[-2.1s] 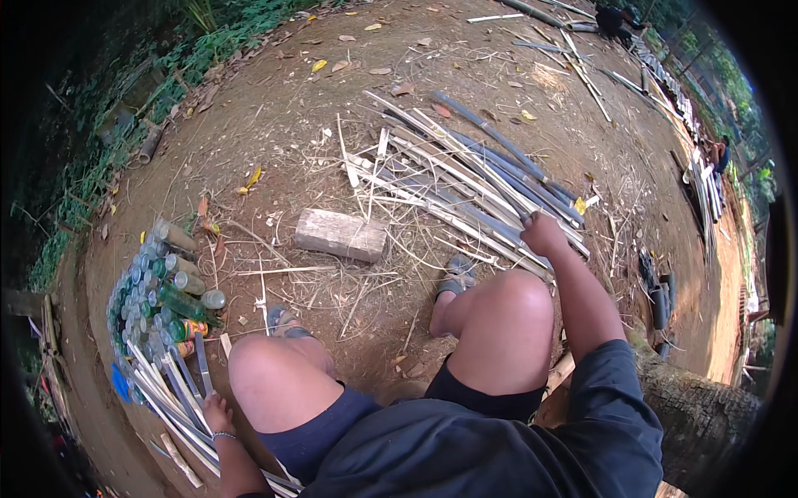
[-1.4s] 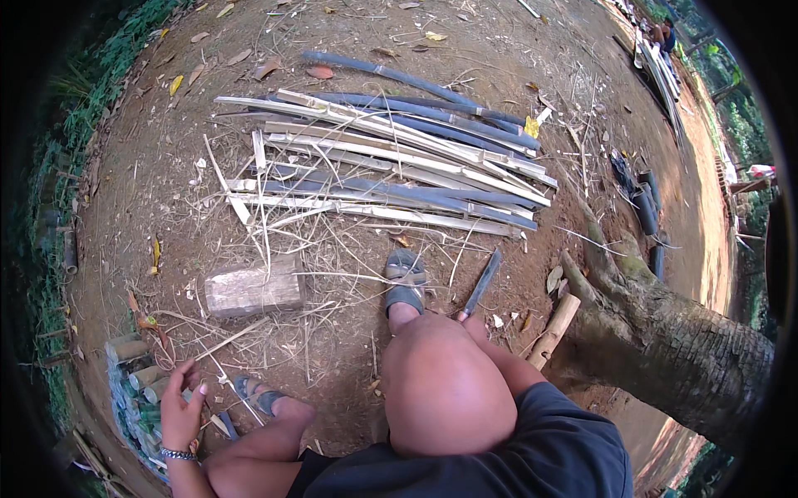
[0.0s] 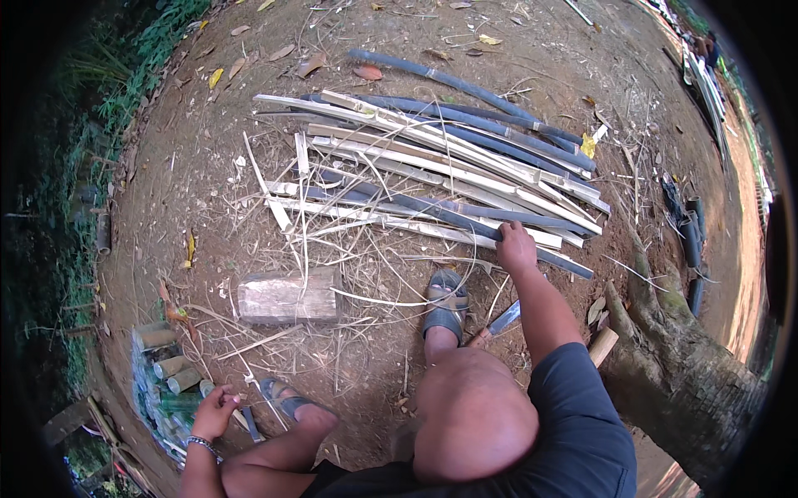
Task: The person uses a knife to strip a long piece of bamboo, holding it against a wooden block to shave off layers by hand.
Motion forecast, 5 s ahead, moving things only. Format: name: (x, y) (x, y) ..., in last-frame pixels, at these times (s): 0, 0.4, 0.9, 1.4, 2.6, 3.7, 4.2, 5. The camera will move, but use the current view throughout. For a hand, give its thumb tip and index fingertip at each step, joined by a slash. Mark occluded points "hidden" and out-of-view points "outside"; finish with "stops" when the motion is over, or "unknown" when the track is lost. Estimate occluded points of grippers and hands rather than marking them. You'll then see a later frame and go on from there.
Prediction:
long split bamboo strip: (451, 218) (470, 227) (451, 177) (167, 361) (138, 393) (122, 407) (97, 406) (68, 293)
machete knife with orange handle: (501, 322) (501, 322) (501, 322) hidden (513, 292) (534, 298) (589, 172) (260, 297)
left hand: (237, 401)/(231, 391) (231, 395)/(227, 383) (228, 399)/(216, 371) (97, 453)/(87, 422) unknown
right hand: (499, 244)/(503, 234) (520, 259)/(523, 244) (589, 269)/(599, 263) (440, 221)/(446, 220) (479, 327)/(498, 319) (503, 326)/(507, 331) (557, 306)/(565, 277) (293, 409)/(299, 381)

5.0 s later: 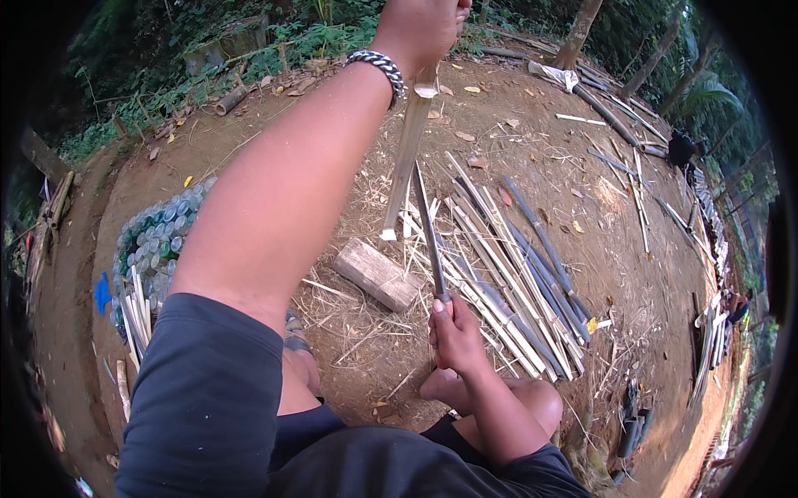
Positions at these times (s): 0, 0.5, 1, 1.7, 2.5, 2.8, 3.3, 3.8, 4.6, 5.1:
long split bamboo strip: (413, 131) (414, 131) (395, 132) (382, 140) (393, 136) (363, 138) (270, 182) (226, 244) (265, 258) (287, 267)
machete knife with orange handle: (431, 249) (434, 244) (424, 244) (403, 231) (422, 266) (396, 280) (395, 288) (398, 292) (330, 278) (366, 298)
left hand: outside/(464, 0) outside outside outside outside outside/(343, 1) (100, 101)/(147, 89) (44, 223)/(69, 208) (92, 221)/(114, 202) (180, 240)/(190, 220)
right hand: (434, 304)/(433, 299) (435, 300)/(435, 293) (425, 303)/(429, 293) (394, 266)/(403, 266) (400, 299)/(405, 300) (379, 310)/(385, 314) (386, 307)/(383, 315) (394, 311)/(385, 318) (340, 321)/(332, 331) (362, 328)/(348, 337)

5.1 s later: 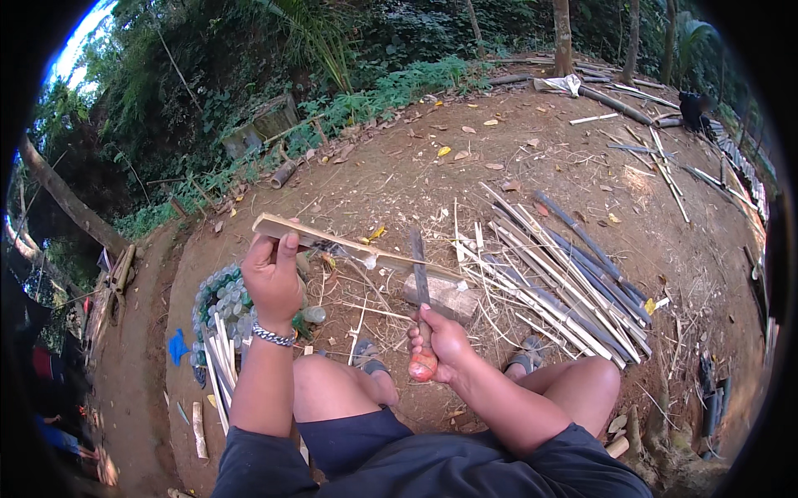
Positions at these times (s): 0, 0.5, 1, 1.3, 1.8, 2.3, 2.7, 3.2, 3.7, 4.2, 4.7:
long split bamboo strip: (362, 248) (356, 253) (356, 250) (347, 260) (291, 244) (284, 256) (295, 244) (311, 257) (308, 287) (322, 291) (309, 288)
machete knife with orange handle: (421, 284) (388, 278) (432, 293) (476, 333) (478, 315) (472, 312) (461, 306) (399, 287) (326, 288) (396, 298) (347, 302)
left hand: (291, 233)/(295, 226) (292, 238)/(295, 233) (277, 229)/(283, 231) (228, 242)/(248, 237) (111, 204)/(130, 178) (117, 198)/(138, 167) (124, 199)/(143, 171) (115, 233)/(146, 195) (94, 300)/(144, 273) (103, 307)/(149, 274) (91, 288)/(134, 259)
right hand: (422, 307)/(413, 318) (407, 315)/(394, 326) (437, 318)/(430, 328) (463, 344)/(459, 349) (461, 344)/(463, 345) (458, 346)/(463, 346) (453, 349)/(461, 346) (411, 348)/(418, 341) (377, 355)/(382, 344) (419, 347)/(423, 342) (396, 358)/(399, 350)

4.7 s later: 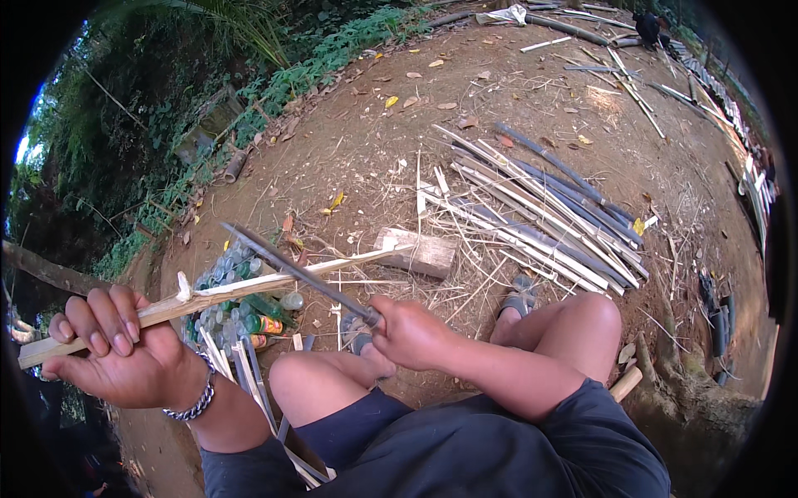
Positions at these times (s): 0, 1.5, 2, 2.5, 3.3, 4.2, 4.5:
long split bamboo strip: (243, 289) (255, 266) (248, 259) (245, 308) (246, 322) (253, 292) (258, 287)
machete knife with orange handle: (312, 280) (403, 256) (403, 241) (308, 280) (330, 277) (411, 256) (354, 273)
left hand: (47, 366)/(68, 322) (59, 276)/(64, 305) (42, 328)/(75, 295) (69, 416)/(97, 364) (78, 449)/(100, 394) (57, 387)/(91, 353) (55, 373)/(88, 346)
right hand: (377, 330)/(379, 320) (439, 291)/(443, 289) (423, 281)/(428, 278) (374, 328)/(376, 316) (395, 324)/(397, 316) (429, 288)/(433, 285) (413, 298)/(412, 295)

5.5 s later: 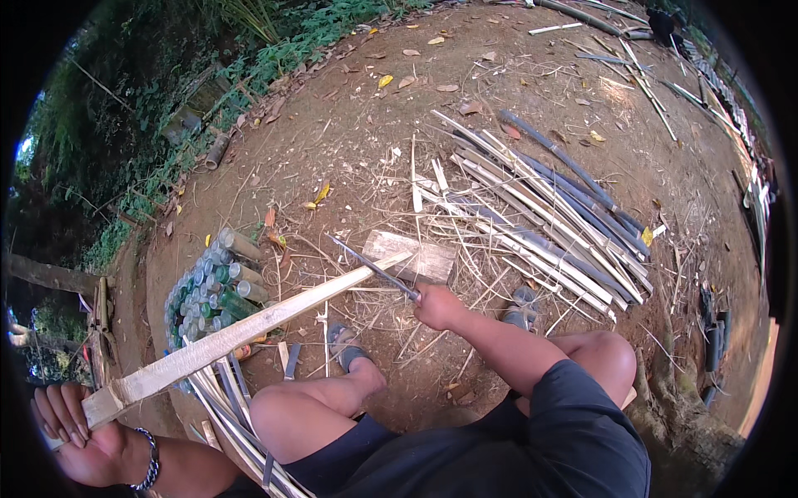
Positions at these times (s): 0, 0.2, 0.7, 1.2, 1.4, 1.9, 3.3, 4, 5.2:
long split bamboo strip: (224, 341) (221, 347) (222, 370) (214, 370) (212, 358) (218, 351) (217, 350) (223, 352) (229, 346)
machete knife with orange handle: (379, 271) (432, 271) (357, 291) (295, 327) (377, 279) (313, 310) (269, 333) (387, 273) (376, 272)
right hand: (431, 306)/(431, 299) (446, 305)/(451, 299) (393, 340)/(394, 331) (376, 349)/(374, 338) (411, 315)/(412, 309) (382, 337)/(383, 330) (347, 349)/(347, 342) (404, 313)/(407, 308) (402, 301)/(403, 298)

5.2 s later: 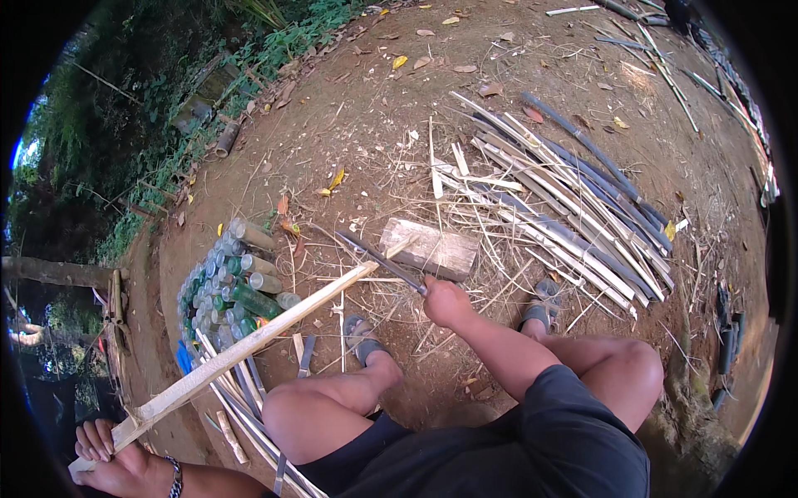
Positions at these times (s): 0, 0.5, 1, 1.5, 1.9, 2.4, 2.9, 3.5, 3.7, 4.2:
long split bamboo strip: (237, 352) (237, 348) (238, 344) (236, 341) (232, 349) (238, 342) (237, 352) (239, 354) (245, 350) (227, 368)
machete knife with orange handle: (389, 266) (385, 268) (371, 272) (419, 265) (416, 260) (407, 254) (315, 293) (410, 247) (388, 258) (349, 272)
right hand: (417, 297)/(418, 293) (419, 304)/(419, 300) (421, 306)/(424, 300) (432, 302)/(436, 297) (433, 295)/(434, 289) (441, 289)/(442, 281) (381, 328)/(384, 322) (432, 287)/(434, 282) (437, 283)/(438, 274) (388, 315)/(392, 310)

